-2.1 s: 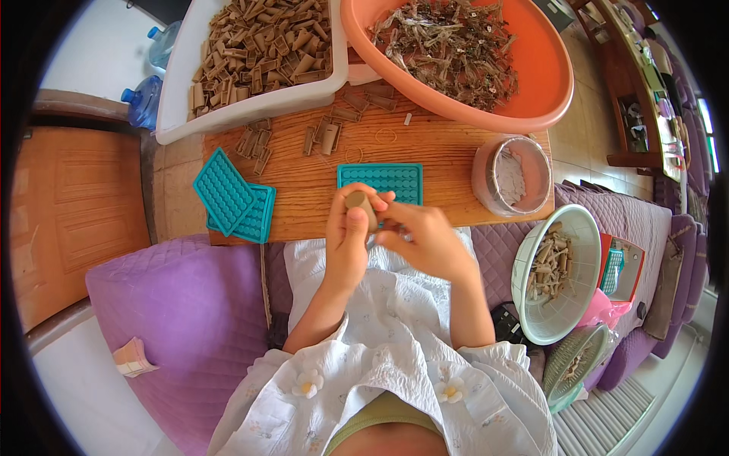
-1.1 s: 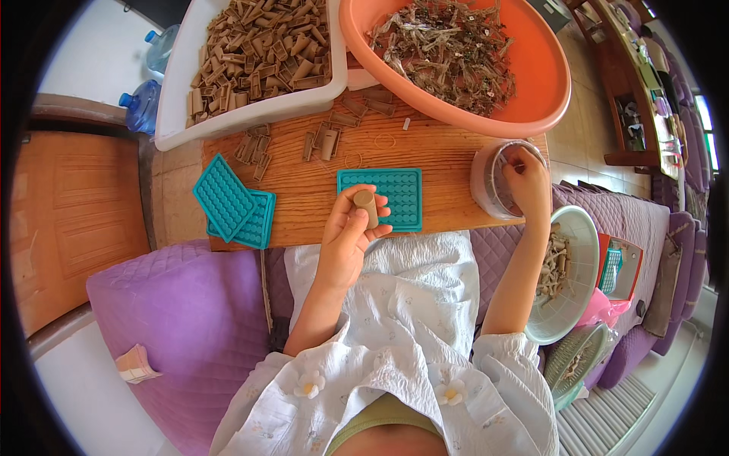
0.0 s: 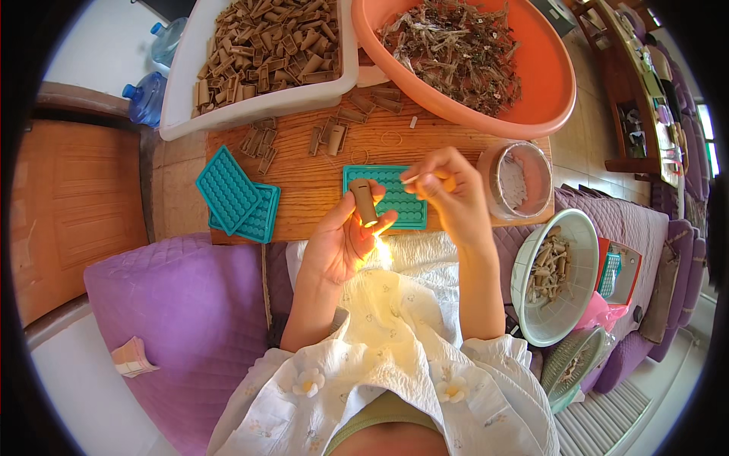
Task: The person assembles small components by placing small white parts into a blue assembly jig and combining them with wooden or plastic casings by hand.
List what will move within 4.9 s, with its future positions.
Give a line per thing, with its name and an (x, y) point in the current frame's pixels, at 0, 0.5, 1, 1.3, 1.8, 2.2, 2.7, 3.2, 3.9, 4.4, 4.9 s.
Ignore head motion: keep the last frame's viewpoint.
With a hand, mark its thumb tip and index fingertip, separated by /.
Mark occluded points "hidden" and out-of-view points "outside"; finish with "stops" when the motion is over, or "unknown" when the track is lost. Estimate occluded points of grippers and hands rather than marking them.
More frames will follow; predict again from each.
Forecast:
brown cylindrical LED candle: (364, 203) (373, 212) (374, 216) (397, 229) (563, 263) hidden hidden hidden hidden hidden hidden
small white tab: (410, 180) (381, 196) hidden hidden hidden hidden hidden hidden hidden hidden hidden
teal plastic battery tray: (227, 189) (227, 189) (227, 189) (227, 189) (227, 189) (227, 189) (227, 189) (234, 171) (232, 171) (224, 182) (246, 209)
brown half-cylinder casing: hidden hidden hidden hidden hidden hidden hidden (209, 168) (198, 187) (198, 211) (219, 237)
clear LED insert with metal contacts: hidden hidden hidden hidden hidden hidden hidden (519, 10) (538, 44) (522, 73) (443, 160)
left hand: (345, 193)/(371, 184) (351, 199)/(375, 196) (362, 203)/(378, 200) (390, 216)/(408, 217) (307, 161)/(294, 144) (266, 157)/(262, 145) (267, 157)/(263, 144) (213, 172)/(209, 158) (211, 177)/(193, 180) (209, 204)/(196, 198) (226, 229)/(216, 230)
right hand: (420, 174)/(423, 171) (390, 194)/(392, 193) (385, 203)/(386, 199) (405, 223)/(401, 214) (558, 261)/(563, 248) (542, 134)/(541, 120) (466, 61)/(466, 54) (535, 5)/(523, 1) (548, 39)/(536, 32) (532, 75)/(519, 59) (434, 184)/(443, 157)

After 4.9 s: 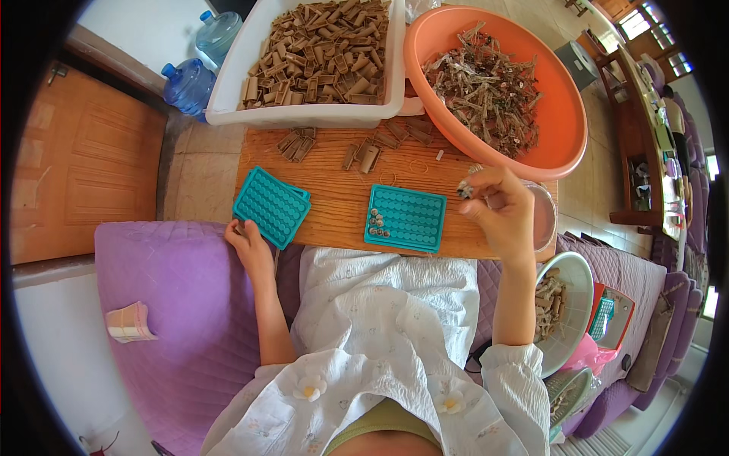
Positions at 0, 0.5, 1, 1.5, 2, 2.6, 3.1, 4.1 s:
brown half-cylinder casing: (239, 229) (377, 261) (383, 241) (387, 233) (387, 235) (380, 230) (383, 232) (347, 218)
clear LED insert with metal contacts: (467, 188) (405, 251) (417, 249) (409, 242) (391, 241) (380, 230) (383, 232) (347, 218)
left hand: (248, 222)/(237, 222) (400, 262)/(396, 244) (387, 239)/(399, 220) (385, 235)/(397, 215) (391, 247)/(394, 219) (366, 227)/(373, 204) (376, 232)/(382, 214) (342, 215)/(345, 198)
right hand: (457, 207)/(467, 186) (413, 262)/(419, 248) (413, 259)/(425, 244) (413, 250)/(422, 247) (408, 256)/(406, 251) (403, 250)/(408, 223) (395, 246)/(399, 206) (401, 209)/(401, 190)

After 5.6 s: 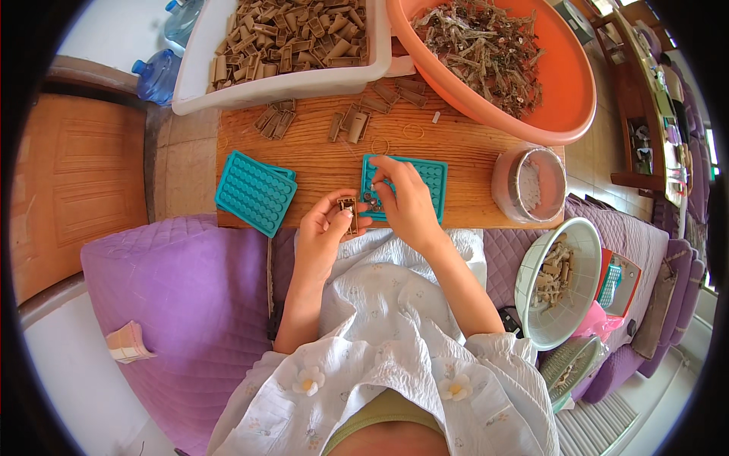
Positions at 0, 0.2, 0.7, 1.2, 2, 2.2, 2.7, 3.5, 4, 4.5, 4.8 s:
brown half-cylinder casing: (347, 214) (358, 215) (354, 212) (357, 215) (381, 227) (389, 235) (348, 206) (379, 192) (397, 198) (406, 201) (407, 199)
clear LED insert with metal contacts: (347, 213) (358, 214) (354, 211) (357, 213) (353, 209) (351, 207) (348, 204) (380, 195) hidden hidden hidden
brown half-cylinder cover: (357, 128) (357, 128) (357, 128) (357, 128) (357, 128) (357, 128) (357, 128) (419, 181) (409, 204) (420, 202) (418, 202)
silver button battery: hidden (367, 206) (355, 205) (357, 209) hidden hidden hidden (376, 186) hidden hidden hidden
silver button battery: hidden hidden hidden (379, 209) (383, 222) (382, 218) (381, 208) (378, 189) hidden hidden hidden
left hand: (348, 211)/(353, 193) (357, 213)/(360, 193) (353, 207)/(360, 191) (355, 210)/(365, 196) (382, 229)/(386, 212) (389, 240)/(392, 226) (354, 199)/(356, 186) (370, 190)/(372, 163) (401, 207)/(397, 177) (412, 216)/(406, 182) (417, 214)/(410, 181)
right hand: (382, 188)/(377, 163) (378, 204)/(379, 183) (392, 205)/(388, 192) (390, 211)/(388, 200) (396, 225)/(394, 210) (400, 231)/(395, 207) (375, 133)/(373, 123) (418, 198)/(424, 175) (408, 219)/(411, 200) (415, 220)/(421, 200) (410, 221)/(419, 204)

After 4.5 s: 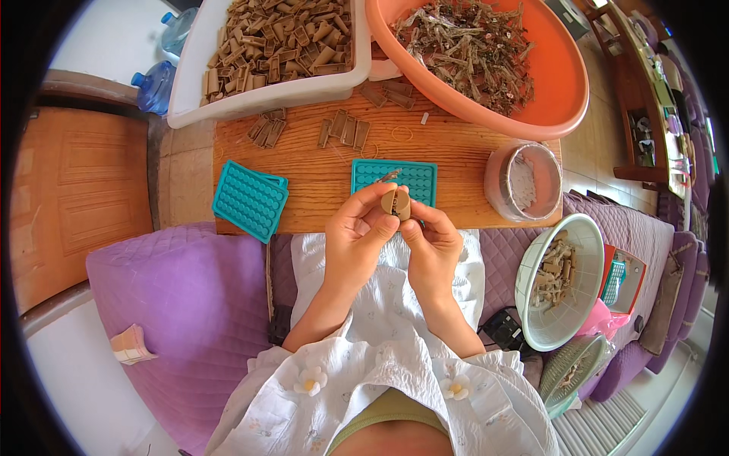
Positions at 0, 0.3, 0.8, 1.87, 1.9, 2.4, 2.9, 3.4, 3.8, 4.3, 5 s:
brown half-cylinder casing: (391, 204) (392, 203) (388, 210) (355, 209) (359, 208) (381, 220) (388, 226) (393, 228) (391, 239) (398, 240) (576, 253)
brown half-cylinder cover: (402, 205) (400, 205) (393, 210) (361, 209) (365, 208) (385, 218) (391, 226) (395, 228) (393, 240) (401, 241) (578, 253)
small white tab: hidden hidden hidden hidden hidden (468, 185) (399, 206) hidden hidden hidden hidden
left hand: (395, 219)/(390, 186) (400, 217)/(394, 184) (396, 222)/(400, 199) (346, 215)/(363, 188) (351, 215)/(366, 189) (361, 213)/(381, 192) (366, 207)/(396, 203) (378, 211)/(401, 209) (383, 225)/(401, 223) (396, 224)/(412, 224) (299, 147)/(287, 133)
right hand: (402, 223)/(407, 202) (397, 224)/(405, 207) (373, 231)/(376, 223) (530, 174)/(526, 169) (531, 176)/(527, 171) (476, 179)/(474, 169) (412, 201)/(409, 198) (411, 210)/(410, 208) (404, 222)/(403, 220) (417, 228)/(419, 226) (582, 246)/(585, 238)

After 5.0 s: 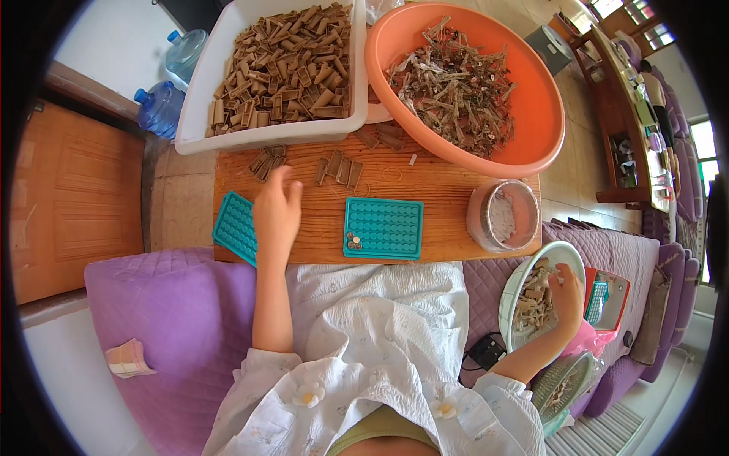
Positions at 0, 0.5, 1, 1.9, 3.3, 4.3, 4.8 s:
brown half-cylinder casing: hidden hidden (272, 156) (357, 258) (357, 256) (353, 238) (359, 241)
clear LED insert with metal contacts: hidden hidden (495, 71) (383, 251) (360, 260) (354, 239) (361, 242)
left hand: (298, 184)/(288, 170) (274, 167)/(266, 164) (274, 162)/(272, 160) (377, 259)/(372, 243) (367, 275)/(378, 236) (341, 239)/(352, 221) (359, 244)/(364, 226)
right hand: (560, 271)/(563, 262) (474, 94)/(466, 79) (495, 58)/(493, 58) (391, 247)/(395, 242) (380, 281)/(372, 265) (383, 253)/(376, 223) (373, 245)/(371, 219)

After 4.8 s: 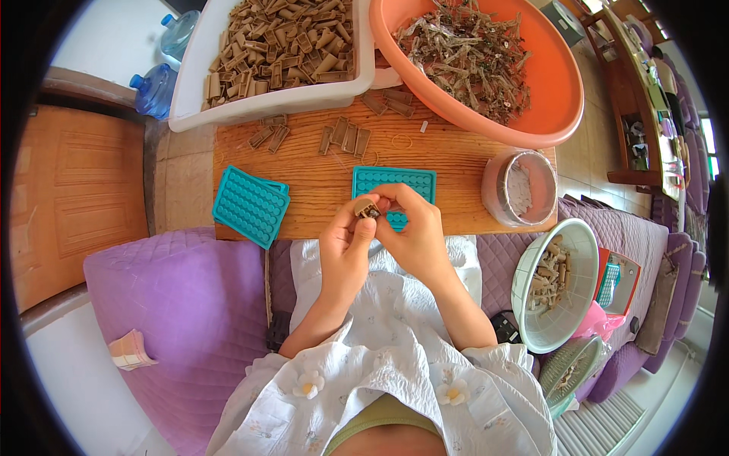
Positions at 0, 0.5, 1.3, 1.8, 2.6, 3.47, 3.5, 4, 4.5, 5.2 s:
brown half-cylinder casing: (367, 212) (319, 186) (325, 219) (307, 224) (288, 272) (285, 263) (285, 264) (280, 256) (280, 257) (344, 200)
clear LED insert with metal contacts: (369, 213) (319, 192) (322, 223) (306, 221) (285, 277) (283, 266) (284, 268) (279, 258) (278, 260) hidden
silver button battery: hidden hidden (365, 208) (321, 219) (287, 281) hidden hidden hidden hidden hidden
silver button battery: hidden hidden hidden hidden (351, 212) (292, 270) (291, 270) hidden hidden hidden
left hand: (367, 216)/(372, 196) (319, 177)/(321, 150) (322, 225)/(338, 206) (305, 226)/(324, 218) (279, 286)/(302, 264) (280, 280)/(298, 254) (279, 281)/(298, 254) (279, 272)/(297, 250) (277, 277)/(296, 246) (348, 218)/(343, 193)
right hand: (382, 217)/(379, 189) (373, 214)/(373, 193) (370, 210)/(379, 189) (340, 235)/(335, 220) (358, 217)/(359, 199) (293, 274)/(300, 266) (292, 273)/(299, 265) (294, 264)/(293, 254) (293, 265)/(293, 251) (353, 199)/(359, 189)

